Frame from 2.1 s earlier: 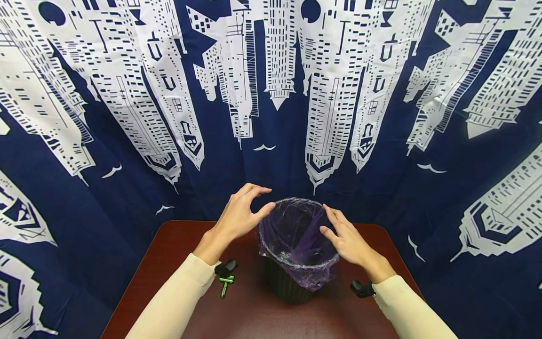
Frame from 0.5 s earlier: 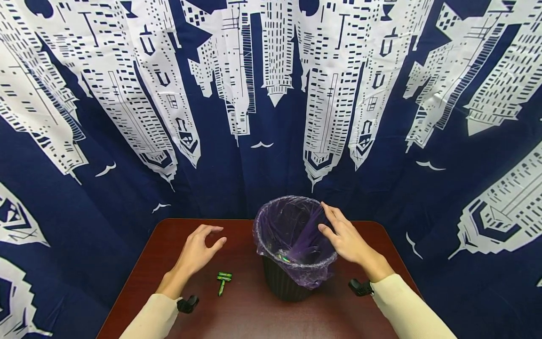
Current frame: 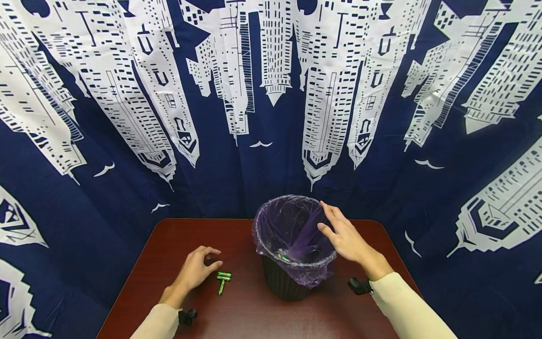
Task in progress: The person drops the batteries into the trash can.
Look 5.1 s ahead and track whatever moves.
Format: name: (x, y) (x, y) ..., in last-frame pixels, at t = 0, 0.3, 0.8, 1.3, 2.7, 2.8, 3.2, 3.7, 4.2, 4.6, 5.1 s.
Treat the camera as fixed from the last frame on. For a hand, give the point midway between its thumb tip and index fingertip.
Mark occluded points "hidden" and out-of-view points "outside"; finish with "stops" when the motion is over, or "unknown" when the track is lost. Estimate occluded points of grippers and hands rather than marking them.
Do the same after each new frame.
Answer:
green battery: (224, 274) (224, 274) (224, 274) (225, 271) (227, 263) (227, 262) (225, 257) (226, 249) (232, 238) (235, 230) (244, 220)
left hand: (227, 259) (229, 266) (230, 268) (232, 266) (230, 265) (230, 264) (228, 259) (230, 252) (236, 241) (238, 233) (245, 223)

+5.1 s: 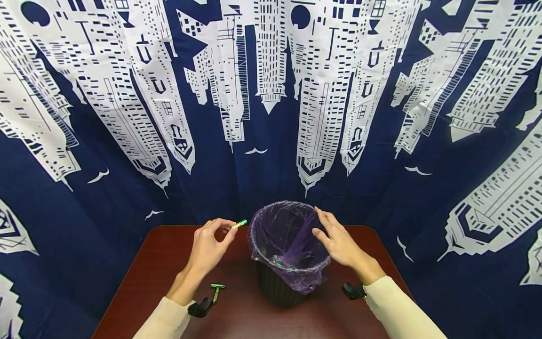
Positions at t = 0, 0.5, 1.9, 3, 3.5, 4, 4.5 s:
green battery: (240, 224) (254, 212) (288, 204) hidden hidden hidden hidden
left hand: (241, 228) (255, 216) (290, 200) (261, 212) (248, 222) (235, 238) (227, 251)

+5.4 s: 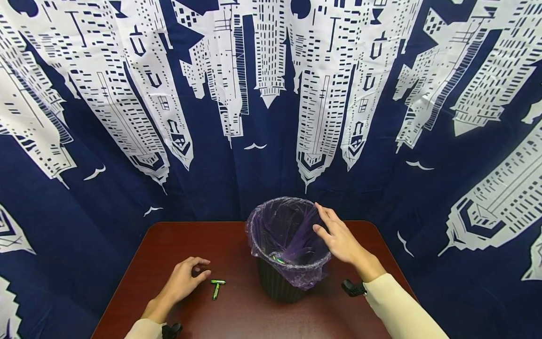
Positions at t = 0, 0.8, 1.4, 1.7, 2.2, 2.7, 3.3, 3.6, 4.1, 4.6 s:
green battery: (218, 282) (218, 282) (218, 278) (218, 278) (218, 274) (217, 269) (217, 258) (218, 256) (219, 249) (226, 243)
left hand: (216, 269) (219, 281) (219, 281) (219, 280) (219, 277) (218, 273) (219, 263) (219, 258) (223, 247) (228, 241)

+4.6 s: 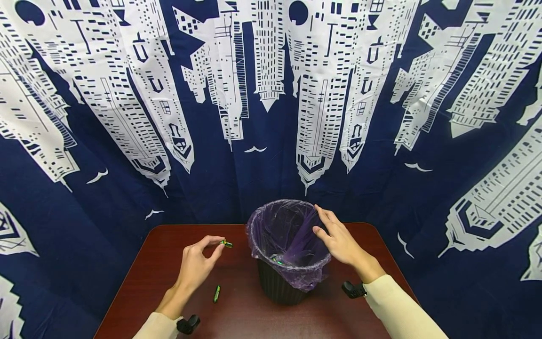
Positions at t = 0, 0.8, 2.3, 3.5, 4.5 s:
green battery: (226, 244) (230, 233) (260, 198) (291, 191) hidden
left hand: (229, 243) (233, 229) (265, 190) (298, 183) (296, 189)

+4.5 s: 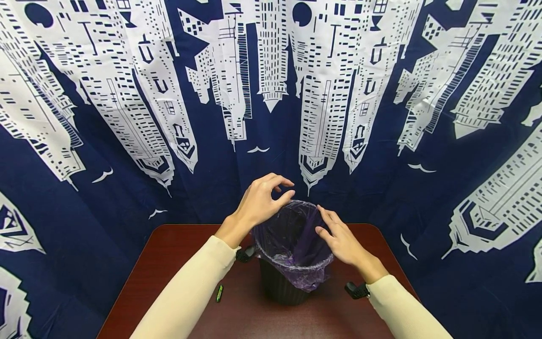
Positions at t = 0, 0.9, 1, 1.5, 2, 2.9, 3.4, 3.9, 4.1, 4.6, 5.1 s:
left hand: (299, 189) (278, 202) (275, 204) (260, 214) (246, 231) (234, 278) (231, 295) (231, 297) (231, 296) (231, 296) (233, 289)

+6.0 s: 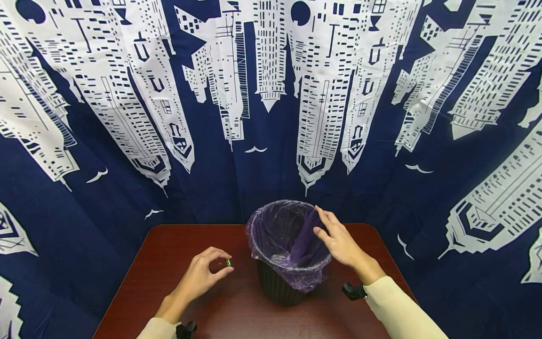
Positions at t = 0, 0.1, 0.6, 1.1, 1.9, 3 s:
green battery: (228, 263) (229, 260) (232, 245) (241, 227) (267, 208) (285, 193)
left hand: (238, 264) (239, 261) (240, 245) (250, 227) (276, 209) (295, 195)

